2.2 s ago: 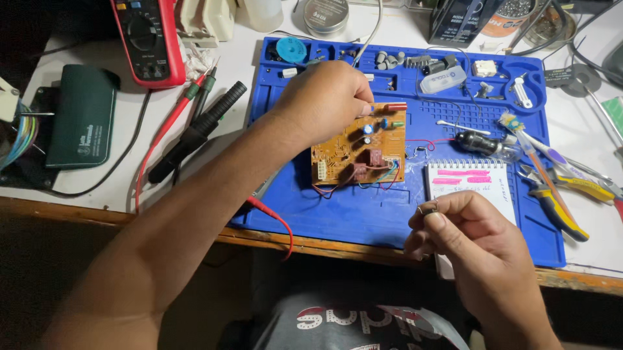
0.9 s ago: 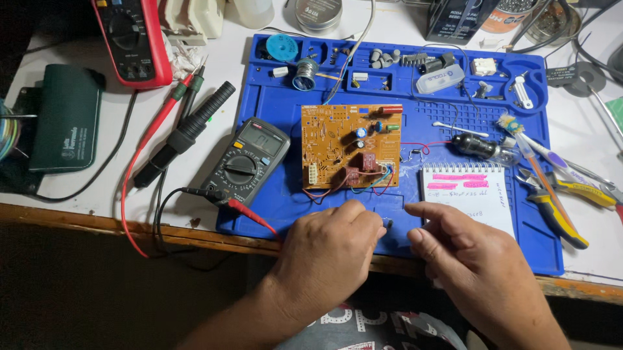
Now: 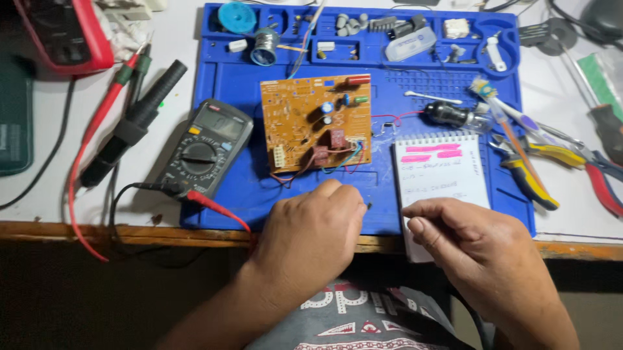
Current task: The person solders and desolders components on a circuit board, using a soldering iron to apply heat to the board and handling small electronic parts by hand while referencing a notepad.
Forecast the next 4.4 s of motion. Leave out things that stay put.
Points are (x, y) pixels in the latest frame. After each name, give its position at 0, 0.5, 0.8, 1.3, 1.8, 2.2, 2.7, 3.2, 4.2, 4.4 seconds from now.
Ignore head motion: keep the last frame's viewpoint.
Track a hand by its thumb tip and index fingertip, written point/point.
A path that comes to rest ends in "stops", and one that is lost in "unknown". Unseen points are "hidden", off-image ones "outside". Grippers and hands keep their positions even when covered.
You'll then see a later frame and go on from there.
orange ballpoint pen: (512, 139) (512, 139) (512, 139) (512, 139) (512, 139) (512, 139) (512, 139) (518, 142) (552, 234) (551, 237)
left hand: (360, 205)/(346, 217) (351, 197)/(339, 208) (347, 200)/(335, 217) (349, 195)/(334, 214) (350, 190)/(341, 207) (349, 192)/(344, 200) (353, 195)/(351, 198) (358, 199)/(355, 203) (424, 239)/(421, 238) (419, 235)/(423, 234)
right hand: (414, 229)/(405, 222) (560, 169)/(563, 155) (555, 136)/(560, 120) (548, 167)/(553, 150) (549, 183)/(558, 162) outside outside (545, 162)/(539, 173) (474, 206)/(467, 189) (471, 207)/(471, 192)

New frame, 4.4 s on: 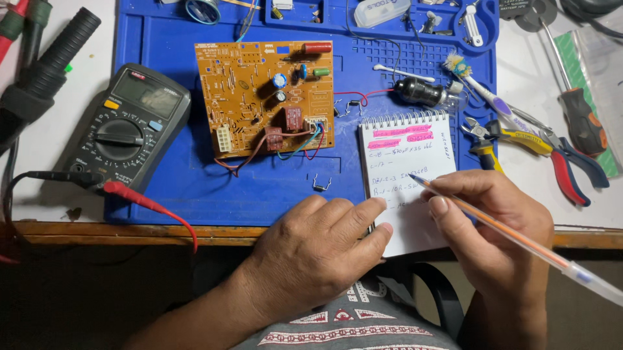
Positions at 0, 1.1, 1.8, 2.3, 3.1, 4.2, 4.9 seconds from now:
orange ballpoint pen: (514, 236) (506, 222) (469, 235) (465, 233) (477, 230) (477, 231) (488, 224)
left hand: (378, 234)/(383, 232) (379, 234)/(383, 230) (379, 227)/(370, 212) (381, 228)/(374, 207) (390, 237)/(376, 207) (390, 236)/(376, 207) (391, 248)/(376, 208)
right hand: (435, 201)/(437, 184) (425, 191)/(424, 185) (400, 191)/(404, 184) (395, 193)/(398, 186) (405, 188)/(407, 184) (404, 189)/(407, 183) (418, 185)/(420, 181)

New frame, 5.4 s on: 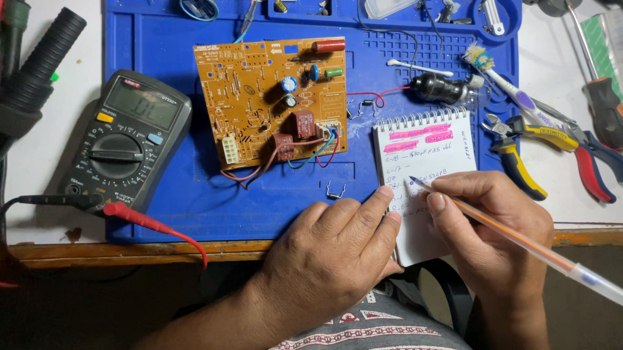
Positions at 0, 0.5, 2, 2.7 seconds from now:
orange ballpoint pen: (517, 238) (512, 248) stops
right hand: (436, 195)/(438, 187) (425, 198)/(429, 191) stops

